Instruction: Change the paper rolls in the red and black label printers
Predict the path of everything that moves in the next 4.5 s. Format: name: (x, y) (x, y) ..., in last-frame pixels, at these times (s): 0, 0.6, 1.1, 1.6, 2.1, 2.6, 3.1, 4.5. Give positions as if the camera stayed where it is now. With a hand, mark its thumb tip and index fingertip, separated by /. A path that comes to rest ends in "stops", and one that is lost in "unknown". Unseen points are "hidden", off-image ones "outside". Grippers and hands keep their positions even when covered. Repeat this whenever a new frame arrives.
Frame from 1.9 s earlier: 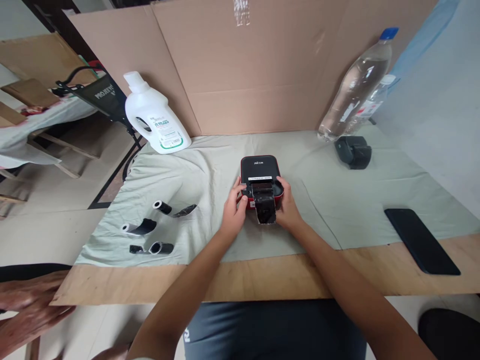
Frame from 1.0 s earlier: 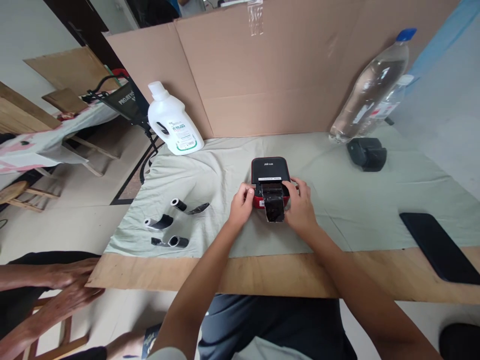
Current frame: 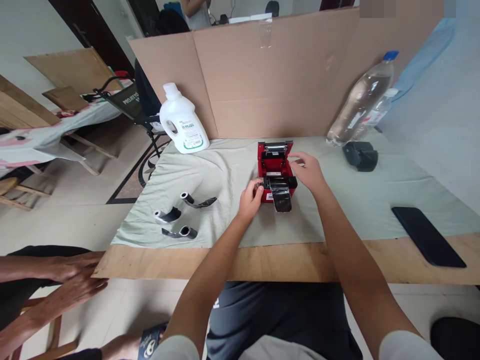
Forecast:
white paper roll with black strip: (280, 190) (280, 186) (268, 165) (181, 172) (172, 183) (184, 184) stops
white paper roll with black strip: (193, 200) (193, 200) (193, 200) (193, 200) (193, 200) (198, 191) (279, 170) (275, 177)
right hand: (290, 161)/(285, 156) (275, 180)/(277, 179) (264, 166)/(264, 158) (181, 174)/(181, 170) (166, 187)/(168, 175) (202, 192)/(201, 184) (284, 169)/(278, 167) (289, 155)/(286, 148)

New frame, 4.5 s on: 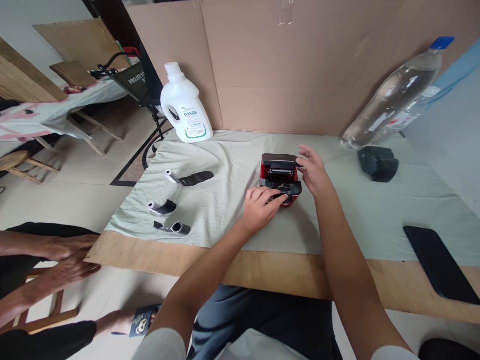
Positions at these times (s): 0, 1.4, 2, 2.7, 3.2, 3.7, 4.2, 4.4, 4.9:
red label printer with black lid: (281, 178) (281, 180) (281, 181) (282, 179) (264, 154) (200, 145) stops
left hand: (278, 201)/(287, 197) (272, 193)/(266, 179) (279, 206)/(278, 183) (279, 198)/(268, 181) (258, 158)/(253, 146) (192, 147)/(192, 141) (183, 143)/(177, 140) (174, 154)/(169, 150) (174, 174)/(173, 177)
right hand: (298, 158)/(295, 149) (297, 177)/(294, 166) (298, 176)/(295, 167) (299, 176)/(295, 171) (263, 177)/(270, 154) (199, 158)/(204, 137) (210, 162)/(216, 142) (263, 166)/(268, 151) (388, 187)/(400, 178)

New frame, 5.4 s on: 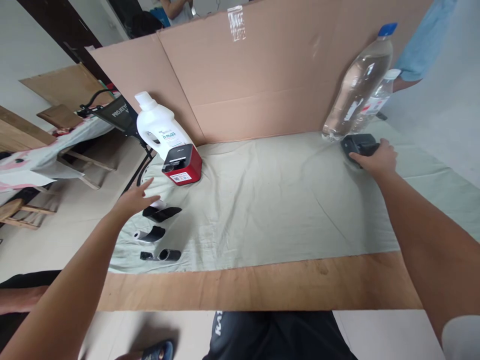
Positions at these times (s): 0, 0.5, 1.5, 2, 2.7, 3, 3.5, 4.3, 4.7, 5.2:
small black label printer: (360, 149) (321, 159) (263, 189) (265, 192) (265, 191) (266, 192) (265, 192) (265, 186) stops
white paper roll with black strip: hidden hidden hidden hidden hidden hidden hidden (266, 185) (264, 186) (256, 173)
left hand: (158, 190)/(154, 182) (250, 249)/(255, 229) (255, 255)/(260, 235) (254, 257)/(259, 237) (254, 188)/(254, 188) (253, 189)/(253, 189) (250, 190)/(257, 183) (251, 174)/(253, 168) (259, 187)/(265, 179) (251, 173)/(251, 162)
right hand: (349, 154)/(382, 142) (311, 173)/(337, 150) (256, 201)/(272, 183) (275, 188)/(294, 175) (278, 191)/(273, 182) stops

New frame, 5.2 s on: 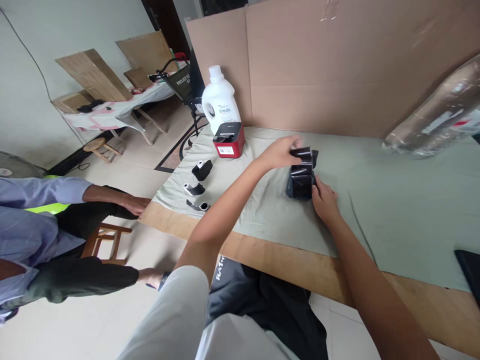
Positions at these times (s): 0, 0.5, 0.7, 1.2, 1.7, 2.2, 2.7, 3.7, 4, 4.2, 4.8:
white paper roll with black strip: (201, 169) (201, 169) (201, 169) (201, 169) (200, 158) (292, 176) (285, 177) (303, 165) (306, 174) (303, 174) (302, 177)
white paper roll with black strip: (301, 163) (224, 183) stops
left hand: (295, 162)/(299, 152) (228, 180)/(222, 176) (231, 182)/(223, 176) (187, 172)/(183, 172) (206, 162)/(205, 156) (285, 181)/(291, 173) (290, 184)/(291, 175) (294, 188)/(279, 166) (302, 200)/(293, 182) (304, 200)/(295, 185) (300, 202)/(296, 186)
right hand: (313, 187)/(312, 176) (313, 186)/(314, 177) (313, 186)/(314, 177) (313, 187)/(314, 177) (313, 187)/(315, 176) (284, 175)/(282, 172) (288, 178)/(286, 178) (304, 170)/(298, 167) (308, 173)/(301, 170) (305, 174)/(298, 171) (306, 170)/(310, 164)

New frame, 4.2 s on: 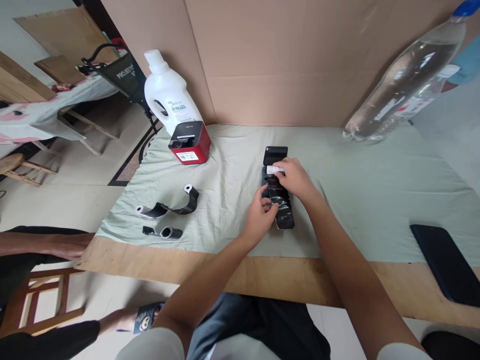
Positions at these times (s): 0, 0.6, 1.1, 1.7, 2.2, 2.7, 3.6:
small black label printer: (275, 178) (275, 181) (273, 183) (272, 182) (274, 186) stops
left hand: (280, 203)/(268, 186) (276, 205)/(270, 188) (273, 209)/(278, 195) (276, 208)/(283, 196) (257, 192)/(266, 177) (257, 191)/(265, 178) (262, 202)/(266, 175)
right hand: (278, 173)/(270, 170) (278, 168)/(281, 161) (281, 167)/(289, 171) (277, 176)/(276, 166) (277, 175)/(275, 166) (281, 177)/(277, 164) (289, 176)/(281, 178)

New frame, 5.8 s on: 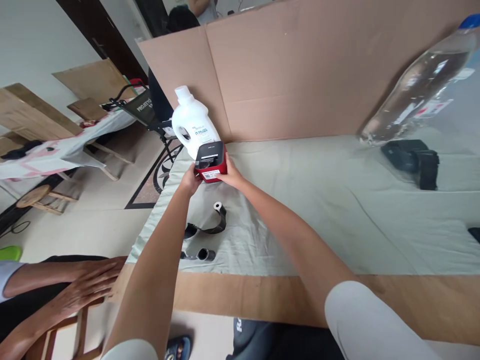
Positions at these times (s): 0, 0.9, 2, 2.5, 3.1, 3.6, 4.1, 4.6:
red label printer with black lid: (211, 162) (312, 185) (307, 188) stops
right hand: (214, 176)/(226, 152) (307, 207)/(325, 171) (302, 212)/(324, 179) (302, 212)/(328, 177) (304, 212)/(322, 181) (305, 213)/(322, 184) (305, 213)/(320, 187) (306, 212)/(319, 188)

